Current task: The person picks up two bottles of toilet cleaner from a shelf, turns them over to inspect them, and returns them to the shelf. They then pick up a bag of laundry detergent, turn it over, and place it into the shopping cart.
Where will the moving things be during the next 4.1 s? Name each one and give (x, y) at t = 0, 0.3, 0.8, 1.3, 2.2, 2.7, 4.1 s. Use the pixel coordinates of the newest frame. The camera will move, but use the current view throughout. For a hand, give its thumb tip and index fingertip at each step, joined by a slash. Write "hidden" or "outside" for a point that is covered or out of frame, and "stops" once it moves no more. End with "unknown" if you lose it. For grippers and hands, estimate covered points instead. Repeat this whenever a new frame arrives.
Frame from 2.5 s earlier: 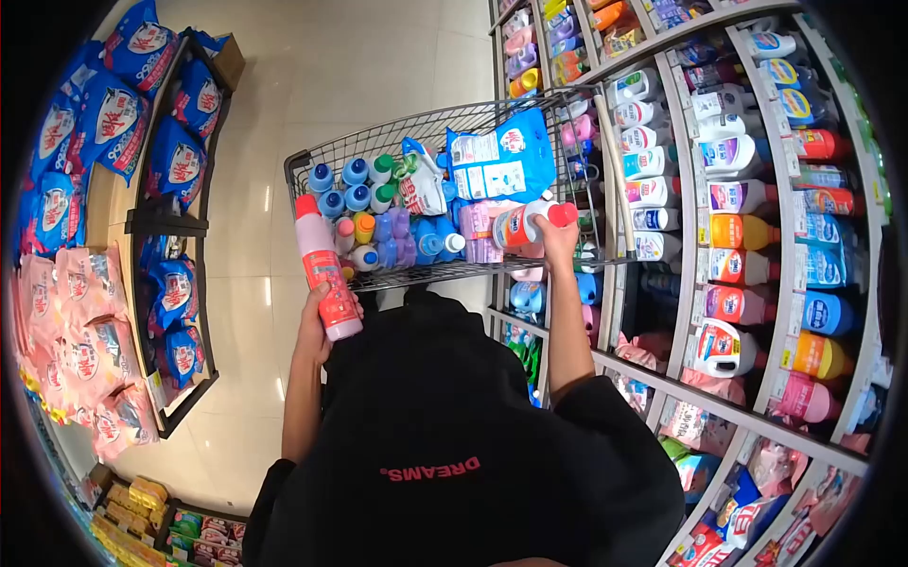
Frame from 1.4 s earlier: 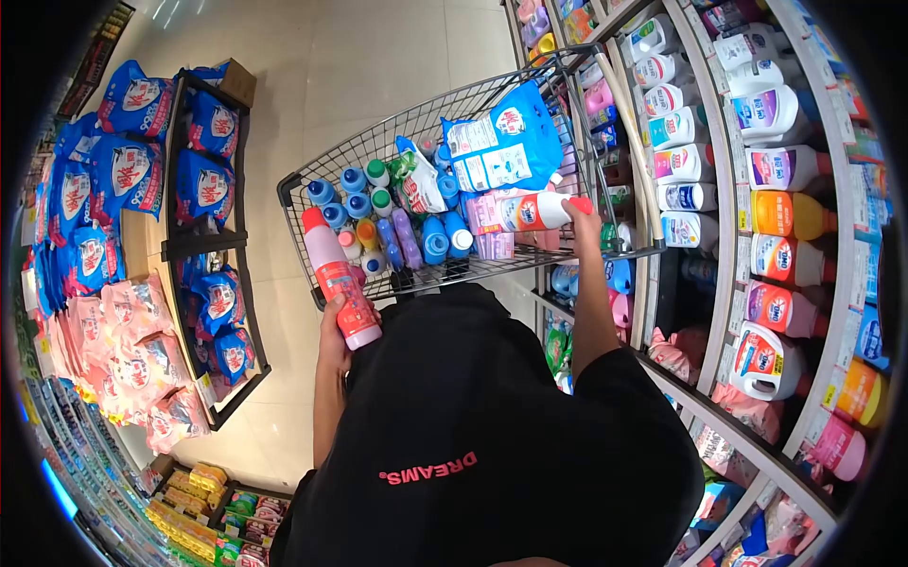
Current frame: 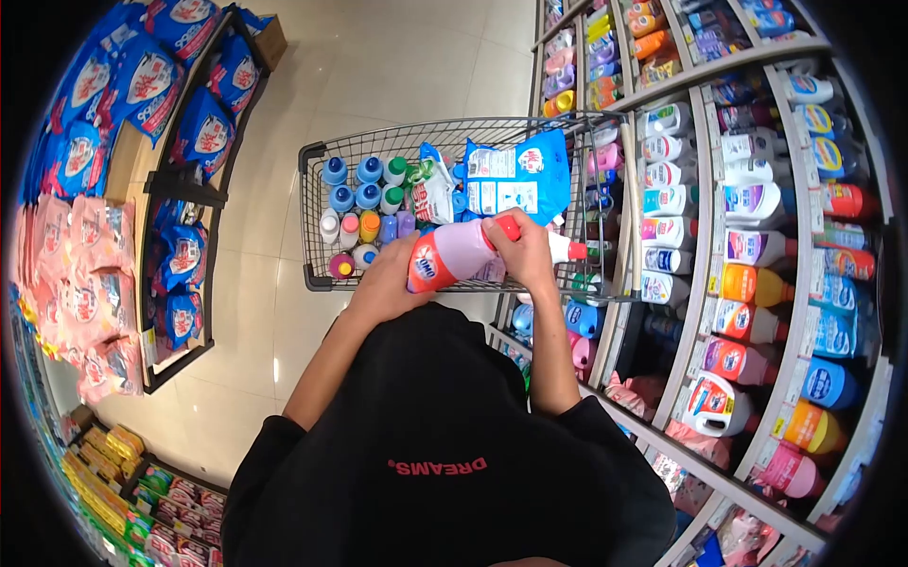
pink detergent bottle with red cap: (457, 252) (485, 203) (476, 167) (482, 167) (480, 173) (449, 120) (449, 120)
wire shopping cart: (461, 206) (461, 206) (461, 206) (461, 206) (461, 206) (468, 210) (465, 181)
left hand: (429, 292)/(417, 239) (374, 290)/(360, 265) (343, 318)/(328, 305) (344, 322)/(329, 311) (361, 300)/(343, 283) (383, 288)/(362, 277) (391, 273)/(364, 266)
right hand: (486, 223)/(494, 226) (499, 188)/(522, 190) (488, 152)/(506, 157) (504, 161)/(511, 171) (501, 181)/(504, 192) (562, 231)/(576, 228) (623, 230)/(622, 243)

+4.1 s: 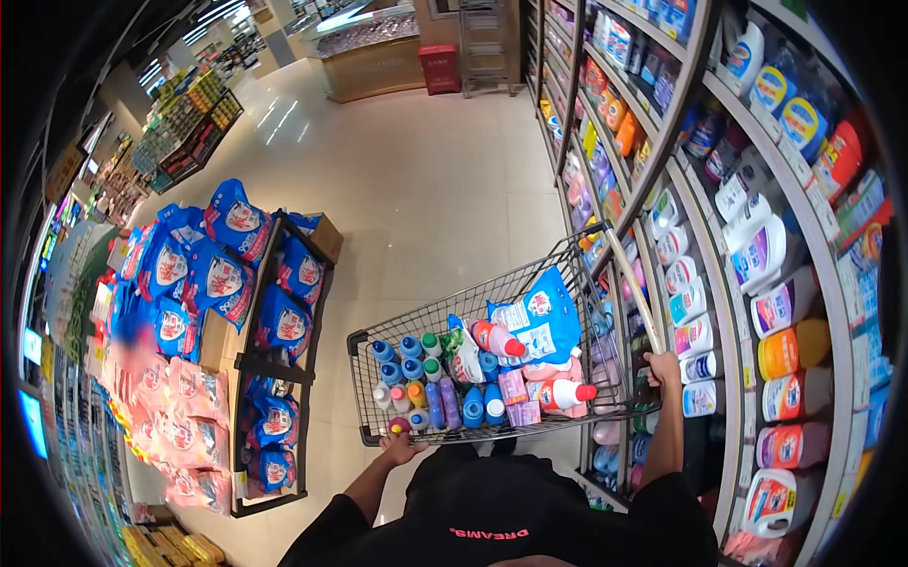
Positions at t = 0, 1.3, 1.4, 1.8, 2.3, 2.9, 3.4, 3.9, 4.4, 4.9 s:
wire shopping cart: (490, 354) (473, 293) (473, 289) (466, 274) (464, 254) (466, 221) (464, 197) (464, 177) (463, 156) (462, 139)
left hand: (429, 446)/(412, 439) (406, 361)/(394, 360) (403, 352)/(395, 358) (389, 325)/(382, 332) (388, 297)/(382, 302) (398, 265)/(390, 271) (401, 241)/(399, 252) (401, 214)/(398, 224) (400, 186)/(398, 193) (398, 157)/(399, 162)
right hand: (646, 355)/(650, 367) (625, 289)/(631, 296) (623, 290)/(629, 297) (607, 282)/(616, 291) (596, 259)/(606, 269) (588, 208)/(596, 215) (576, 172)/(583, 180) (564, 150)/(572, 158) (549, 132)/(557, 139) (537, 122)/(545, 130)

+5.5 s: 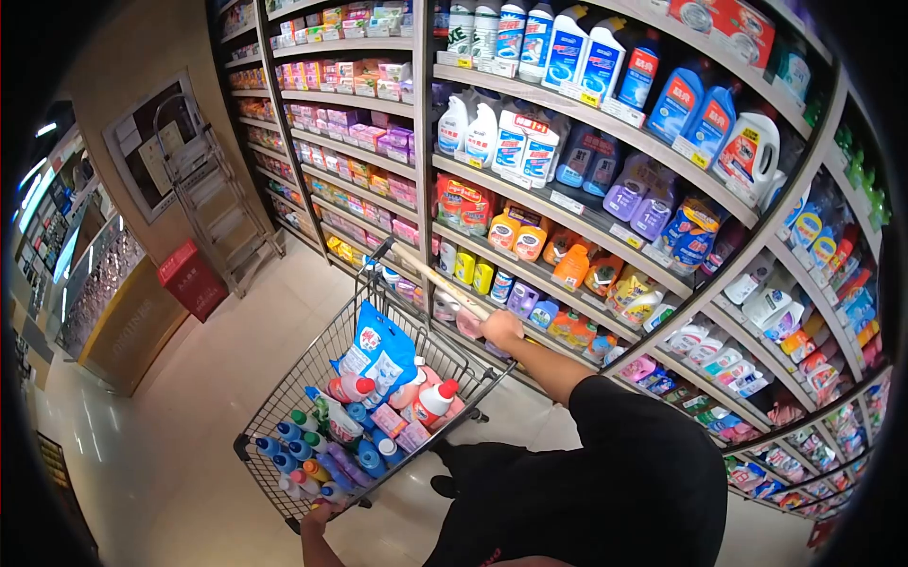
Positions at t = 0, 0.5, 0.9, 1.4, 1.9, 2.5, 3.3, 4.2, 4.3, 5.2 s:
wire shopping cart: (362, 401) (351, 386) (338, 363) (337, 319) (326, 304) (326, 272) (309, 279) (283, 291) (285, 291) (297, 289)
white toilet cleaner bottle with yellow cap: (602, 61) (602, 61) (602, 61) (602, 61) (602, 61) (602, 61) (601, 62) (600, 58) (598, 58) (508, 227)
left hand: (344, 503)/(338, 498) (333, 471)/(330, 468) (294, 417)/(290, 414) (295, 339)/(290, 337) (277, 319)/(271, 318) (325, 267)/(321, 263) (349, 338)/(345, 332) (336, 336)/(334, 334) (336, 337)/(334, 335) (479, 251)/(488, 252)
right hand: (481, 322)/(494, 323) (470, 305)/(478, 304) (442, 280)/(450, 278) (407, 254)/(415, 252) (378, 240)/(384, 240) (445, 266)/(454, 262) (600, 52)/(628, 39) (597, 64)/(612, 43) (595, 66)/(610, 43) (513, 209)/(527, 200)

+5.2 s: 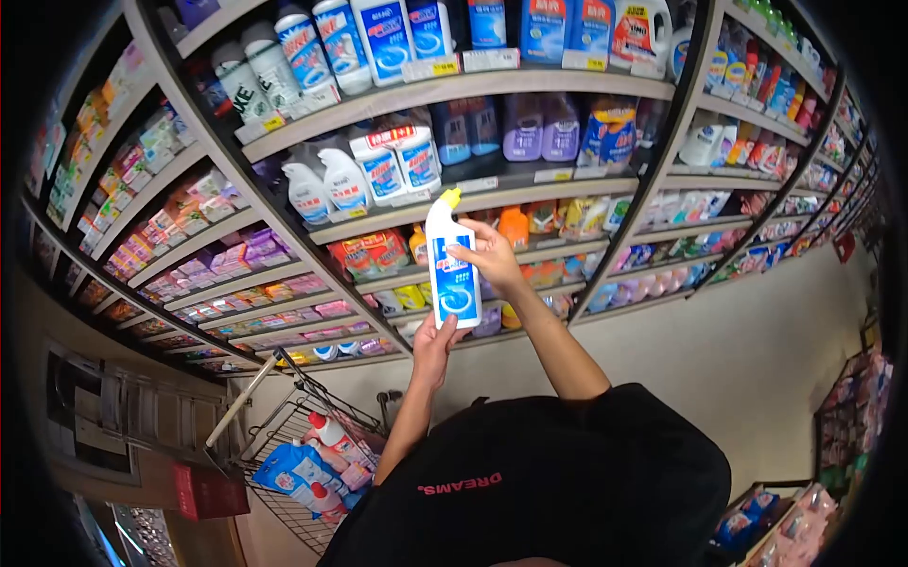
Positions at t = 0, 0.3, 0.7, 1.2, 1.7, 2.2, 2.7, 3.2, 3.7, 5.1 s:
white toilet cleaner bottle with yellow cap: (453, 264) (450, 277) (453, 275) (444, 284) (445, 289) (452, 293) (453, 301) (447, 303) (447, 303) (452, 310)
left hand: (452, 316)/(458, 306) (447, 323)/(451, 310) (453, 315)/(453, 307) (469, 325)/(430, 301) (465, 330)/(427, 312) (442, 326)/(449, 317) (424, 325)/(449, 318) (416, 323)/(447, 318) (416, 324)/(447, 318) (422, 331)/(446, 328)
right hand: (452, 250)/(454, 226) (461, 264)/(451, 251) (466, 269)/(458, 250) (457, 287)/(451, 263) (459, 288)/(441, 277) (457, 295)/(441, 302) (457, 284)/(447, 290) (456, 288)/(442, 291) (458, 285)/(449, 292) (454, 294)/(450, 301)

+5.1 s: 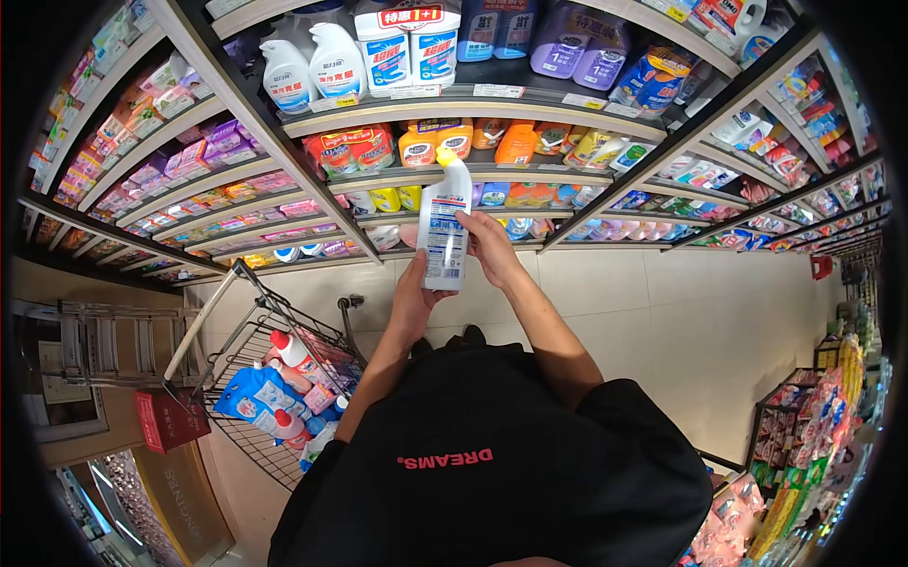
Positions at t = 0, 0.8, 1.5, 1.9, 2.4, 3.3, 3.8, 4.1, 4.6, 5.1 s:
white toilet cleaner bottle with yellow cap: (445, 227) (493, 225) (495, 228) (487, 228) (474, 232) (407, 258) (391, 269) (387, 273) (393, 275) (405, 270)
white toilet cleaner bottle with yellow cap: hidden hidden hidden hidden hidden outside outside outside outside (596, 97)
left hand: (416, 252)/(443, 250) (492, 292)/(469, 245) (497, 300)/(474, 266) (477, 286)/(470, 265) (466, 278)/(463, 268) (413, 274)/(426, 267) (398, 286)/(410, 280) (394, 289)/(405, 281) (398, 290)/(409, 284) (408, 287)/(419, 281)
right hand: (461, 213)/(453, 220) (524, 211)/(465, 204) (530, 208)/(476, 207) (519, 204)/(471, 206) (494, 209)/(451, 221) (470, 76)/(472, 48) outside outside outside (614, 119)/(564, 65)

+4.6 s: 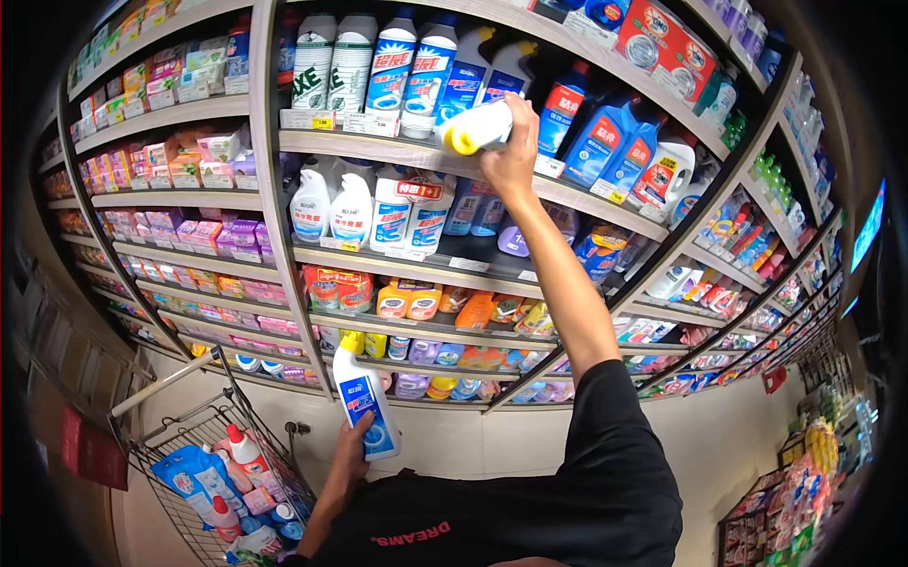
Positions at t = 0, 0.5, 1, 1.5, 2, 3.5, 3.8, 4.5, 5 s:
white toilet cleaner bottle with yellow cap: (365, 400) (374, 399) (385, 404) (379, 407) (378, 404) (379, 410) stops
white toilet cleaner bottle with yellow cap: (480, 126) (537, 280) (539, 327) (526, 328) (490, 337) (482, 356) (479, 357) (483, 358) (484, 366)
left hand: (368, 413)/(376, 411) (376, 412)/(384, 411) (386, 415)/(394, 416) (378, 415)/(389, 417) (377, 413)/(386, 415) (378, 418)/(388, 420) stops
right hand: (474, 137)/(508, 98) (549, 294)/(520, 253) (561, 322)/(510, 305) (548, 325)/(504, 314) (501, 323)/(481, 322) (506, 346)/(485, 335) (508, 346)/(480, 335) (513, 345)/(479, 340) (494, 345)/(483, 347)

